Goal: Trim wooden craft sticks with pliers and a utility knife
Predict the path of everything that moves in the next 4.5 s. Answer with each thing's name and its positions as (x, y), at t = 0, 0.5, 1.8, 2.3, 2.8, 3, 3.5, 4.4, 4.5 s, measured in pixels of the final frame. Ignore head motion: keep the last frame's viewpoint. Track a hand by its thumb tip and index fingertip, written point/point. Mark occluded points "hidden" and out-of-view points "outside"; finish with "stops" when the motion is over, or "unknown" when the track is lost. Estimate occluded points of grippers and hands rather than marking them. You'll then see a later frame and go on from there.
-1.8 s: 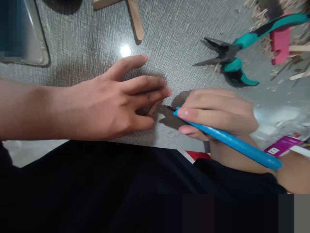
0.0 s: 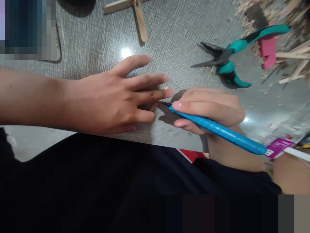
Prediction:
blue utility knife: (216, 128) (212, 131) (212, 133) (248, 135) (194, 102) (188, 91) (196, 64) stops
wooden craft stick: (155, 106) (154, 107) (160, 107) (153, 108) (151, 102) (152, 98) (139, 104) hidden hidden
teal-handled needle-nose pliers: (229, 56) (229, 56) (229, 56) (229, 56) (229, 56) (229, 56) (233, 41) (247, 37) (228, 47)
left hand: (141, 121)/(148, 115) (136, 125)/(161, 114) (155, 127)/(167, 110) (126, 128)/(160, 119) (141, 133)/(119, 114) (145, 118)/(129, 97) (126, 95)/(127, 89) unknown
right hand: (168, 127)/(169, 110) (169, 121)/(168, 113) (168, 124)/(163, 117) (183, 119)/(176, 100) (183, 77)/(164, 65) (193, 65)/(169, 46) (211, 51)/outside (236, 49)/(238, 29) (216, 61)/(220, 43)

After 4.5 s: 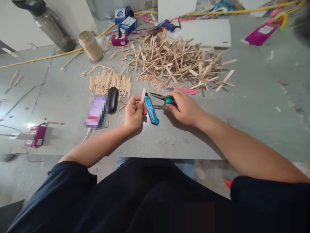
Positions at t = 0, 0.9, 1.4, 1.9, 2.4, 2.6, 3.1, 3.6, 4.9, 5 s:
wooden craft stick: (143, 98) (146, 99) (146, 100) (146, 102) (146, 102) (145, 102) (145, 103) (145, 104) (143, 100) (143, 100)
teal-handled needle-nose pliers: (168, 100) (167, 107) (168, 108) (168, 108) (168, 110) (168, 110) (168, 111) (169, 110) (175, 102) (175, 102)
left hand: (145, 99)/(140, 104) (147, 102)/(146, 105) (148, 104)/(146, 105) (148, 105)/(146, 106) (147, 102)/(148, 111) (147, 101)/(147, 112) (147, 102)/(147, 112) (149, 103)/(147, 113) (145, 103)/(146, 108) (145, 103)/(146, 108)
right hand: (164, 105)/(164, 100) (163, 113)/(163, 108) (163, 113)/(164, 108) (163, 113)/(164, 109) (161, 114)/(163, 112) (161, 114)/(163, 116) (160, 115)/(164, 119) (162, 116)/(163, 113) (172, 106)/(172, 99) (173, 105)/(172, 98)

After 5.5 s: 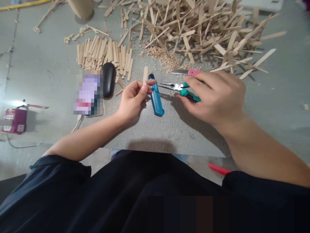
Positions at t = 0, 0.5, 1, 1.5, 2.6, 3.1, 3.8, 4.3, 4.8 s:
wooden craft stick: (145, 80) (146, 81) (149, 82) (154, 86) (152, 87) (153, 87) (144, 79) (155, 89) (151, 85)
teal-handled needle-nose pliers: (184, 89) (183, 90) (183, 92) (180, 97) (182, 94) (183, 94) (187, 87) (183, 92) (184, 91)
left hand: (149, 83)/(148, 92) (148, 84)/(148, 93) (151, 86)/(150, 93) (159, 88)/(155, 96) (157, 85)/(152, 100) (153, 87)/(149, 99) (144, 82)/(136, 94) (152, 96)/(147, 101) (151, 88)/(151, 95)
right hand: (182, 93)/(179, 81) (179, 94)/(179, 85) (178, 96)/(175, 89) (175, 101)/(171, 96) (175, 99)/(175, 93) (173, 102)/(176, 94) (177, 95)/(179, 81) (176, 100)/(176, 84) (178, 97)/(176, 89)

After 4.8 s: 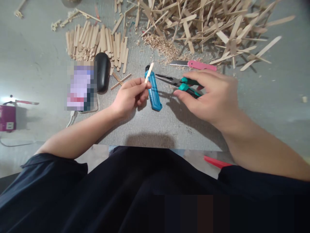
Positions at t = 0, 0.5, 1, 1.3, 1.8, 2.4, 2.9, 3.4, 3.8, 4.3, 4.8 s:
wooden craft stick: (147, 78) (151, 78) (151, 80) (152, 83) (151, 83) (151, 81) (151, 81) (149, 78) (151, 80) stops
teal-handled needle-nose pliers: (182, 83) (180, 90) stops
left hand: (148, 81)/(148, 88) (151, 82)/(153, 90) (150, 85)/(153, 92) (149, 88)/(151, 95) (152, 86)/(148, 97) (156, 88)/(151, 96) (152, 86)/(148, 95) (152, 81)/(150, 91) (150, 84)/(152, 92) (149, 85)/(153, 91) (150, 86)/(153, 88)
right hand: (176, 90)/(174, 82) (169, 98)/(172, 91) (168, 100)/(171, 96) (169, 100)/(170, 100) (167, 102)/(172, 97) (168, 101)/(171, 94) (165, 101)/(173, 98) (167, 98)/(173, 92) (169, 99)/(171, 94) stops

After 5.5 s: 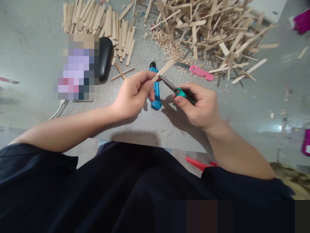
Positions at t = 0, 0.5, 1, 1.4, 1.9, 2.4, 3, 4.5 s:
wooden craft stick: (158, 75) (158, 76) (158, 76) (157, 77) (152, 70) (155, 73) (154, 73) (158, 79)
left hand: (156, 81)/(159, 85) (155, 79)/(160, 85) (158, 84)/(160, 86) (153, 81)/(157, 90) (153, 77)/(153, 83) (155, 77)/(156, 84) (155, 78)/(156, 83) (160, 83)/(156, 93)
right hand: (170, 98)/(171, 92) (170, 98)/(170, 93) (167, 100)/(171, 99) (165, 99)/(176, 94) (171, 96)/(176, 97) (168, 99)/(172, 94) (167, 100)/(174, 93) (168, 101)/(176, 100)

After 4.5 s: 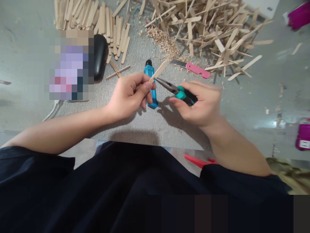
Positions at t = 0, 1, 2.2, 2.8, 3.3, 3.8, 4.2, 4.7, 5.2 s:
left hand: (156, 81)/(152, 91) (155, 79)/(151, 92) (154, 83)/(147, 89) (154, 83)/(148, 90) (155, 80)/(152, 92) (155, 81)/(149, 95) (153, 84)/(152, 95) (150, 82)/(152, 90) (153, 80)/(153, 91)
right hand: (164, 99)/(172, 98) (163, 100)/(172, 94) (164, 99)/(167, 94) (164, 100)/(167, 94) (165, 99)/(166, 96) (164, 100)/(165, 97) (162, 102)/(169, 98) (163, 100)/(169, 100) (163, 100)/(175, 89)

